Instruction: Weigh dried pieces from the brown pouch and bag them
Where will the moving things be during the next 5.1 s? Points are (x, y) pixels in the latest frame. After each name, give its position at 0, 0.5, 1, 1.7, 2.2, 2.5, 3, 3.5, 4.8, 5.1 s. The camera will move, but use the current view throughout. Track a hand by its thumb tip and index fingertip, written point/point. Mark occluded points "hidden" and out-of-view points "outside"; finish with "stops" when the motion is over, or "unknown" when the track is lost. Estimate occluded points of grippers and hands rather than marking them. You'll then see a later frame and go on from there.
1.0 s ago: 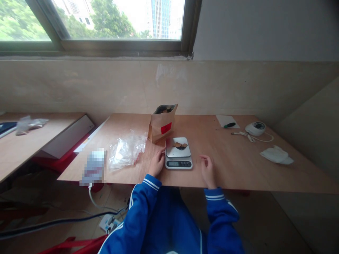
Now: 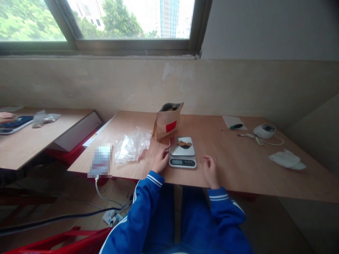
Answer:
brown paper pouch with red label: (167, 122) (167, 122) (167, 122) (167, 122) (167, 122) (167, 122) (167, 122) (168, 127) stops
dark dried peel piece: (184, 145) (184, 144) (207, 152) (206, 154) (189, 141) (182, 139) stops
left hand: (169, 153)/(171, 146) (167, 153)/(170, 148) (167, 153)/(170, 148) (172, 150)/(172, 148) (167, 151)/(170, 149) (167, 151)/(170, 149) (157, 140)/(149, 132) (163, 136)/(158, 130) (161, 137)/(157, 132) (160, 137)/(157, 132)
right hand: (206, 160)/(202, 158) (187, 146)/(184, 145) (212, 153)/(210, 150) (206, 158)/(206, 152) (190, 144)/(190, 142) (182, 141)/(181, 138) (190, 115)/(185, 112) (177, 122)/(177, 128) (176, 133)/(170, 128) (178, 132)/(175, 129)

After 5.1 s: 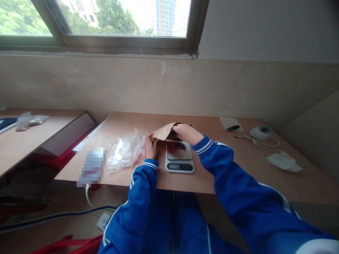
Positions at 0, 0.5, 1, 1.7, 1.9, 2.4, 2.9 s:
pale tan dried peel piece: hidden hidden hidden (178, 125) (180, 129) (161, 186) (166, 190)
right hand: (175, 135)/(172, 132) (179, 128)/(173, 124) (178, 129)/(172, 126) (183, 126)/(177, 125) (190, 132)/(188, 129) (188, 152)/(186, 152) (162, 193)/(163, 176)

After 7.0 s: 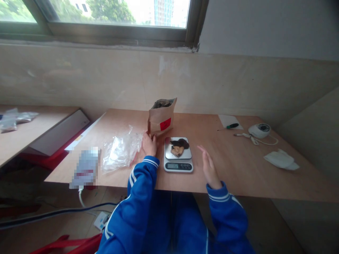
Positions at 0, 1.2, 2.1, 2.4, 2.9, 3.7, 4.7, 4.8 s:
dark dried peel piece: (181, 143) hidden (176, 142) (176, 143) (184, 138) (165, 153) hidden hidden
pale tan dried peel piece: (177, 150) hidden (177, 148) (178, 147) (181, 136) (165, 152) hidden hidden
clear zip bag with red seal: hidden (166, 141) (159, 148) (160, 148) (164, 146) (162, 152) (184, 157) (184, 158)
left hand: (155, 134)/(150, 130) (164, 155)/(163, 152) (151, 149)/(151, 153) (153, 149)/(153, 152) (160, 146)/(160, 147) (155, 146)/(155, 146) (171, 159)/(171, 152) (170, 159)/(171, 153)
right hand: (204, 152)/(197, 146) (174, 148)/(176, 146) (173, 151)/(174, 144) (174, 149)/(175, 142) (182, 128)/(179, 132) (164, 143)/(162, 146) (198, 152)/(196, 152) (198, 153)/(196, 153)

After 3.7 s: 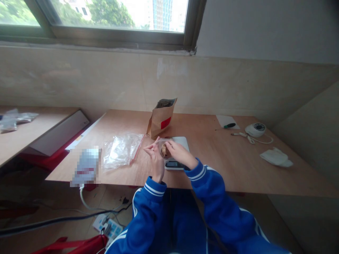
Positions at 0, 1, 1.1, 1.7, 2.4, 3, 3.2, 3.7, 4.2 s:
dark dried peel piece: (165, 151) hidden hidden (172, 169) (185, 176) (188, 175) (187, 176) (187, 177) (191, 177)
pale tan dried peel piece: (164, 150) hidden hidden (176, 171) (181, 174) (185, 174) (185, 175) (185, 177) (188, 176)
clear zip bag with red seal: (161, 150) (183, 155) (183, 156) (178, 165) (180, 172) (183, 174) (184, 174) (182, 175) (186, 175)
left hand: (154, 144)/(155, 144) (170, 156)/(171, 150) (170, 156)/(171, 151) (162, 155)/(164, 152) (159, 161)/(163, 163) (162, 163)/(164, 163) (160, 164)/(160, 164) (162, 165)/(163, 163) (165, 166)/(164, 166)
right hand: (163, 141)/(162, 145) (196, 149)/(194, 150) (196, 151)/(194, 151) (197, 161)/(188, 157) (200, 166)/(198, 166) (207, 165)/(203, 166) (208, 167)/(204, 168) (202, 167)/(197, 161) (206, 166)/(200, 166)

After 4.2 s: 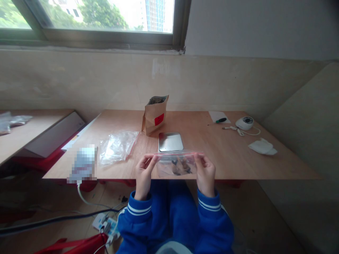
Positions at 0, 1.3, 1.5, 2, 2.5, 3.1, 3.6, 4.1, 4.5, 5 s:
dark dried peel piece: (182, 167) (173, 173) (173, 172) (178, 171) stops
pale tan dried peel piece: (180, 167) (170, 174) (171, 173) (176, 171) stops
clear zip bag with red seal: (176, 164) (171, 168) (170, 169) (173, 168) stops
left hand: (157, 157)/(156, 158) (155, 160)/(156, 161) (153, 159)/(154, 161) (155, 160)/(155, 162) (159, 162)/(159, 160) (158, 161)/(159, 160) (160, 162)/(160, 160) stops
right hand: (195, 154)/(190, 156) (186, 165)/(185, 163) (186, 166)/(185, 164) (190, 161)/(188, 162) (185, 159)/(184, 159) (185, 158)/(184, 158) (184, 159)/(184, 160) (184, 160)/(183, 153) (181, 162)/(180, 162) (182, 161)/(180, 163)

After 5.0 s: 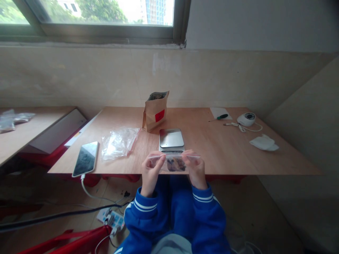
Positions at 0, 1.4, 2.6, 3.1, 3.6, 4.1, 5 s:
brown paper pouch with red label: (156, 111) (156, 111) (156, 111) (156, 111) (156, 111) (156, 111) (157, 118)
dark dried peel piece: (177, 164) (178, 167) (177, 166) (202, 144) hidden hidden hidden
pale tan dried peel piece: (176, 165) (177, 168) (179, 166) (201, 142) hidden hidden hidden
clear zip bag with red seal: (174, 163) (175, 165) (174, 164) (198, 140) (201, 139) (196, 137) hidden
left hand: (163, 157)/(163, 156) (170, 160)/(171, 159) (167, 151)/(169, 156) (152, 146)/(158, 147) (158, 140)/(161, 139) (152, 135)/(149, 130) (152, 129)/(145, 123)
right hand: (182, 156)/(181, 158) (181, 158)/(178, 153) (183, 152)/(177, 153) (205, 131)/(204, 137) (201, 136)/(208, 132) (198, 131)/(199, 125) (165, 113)/(163, 116)

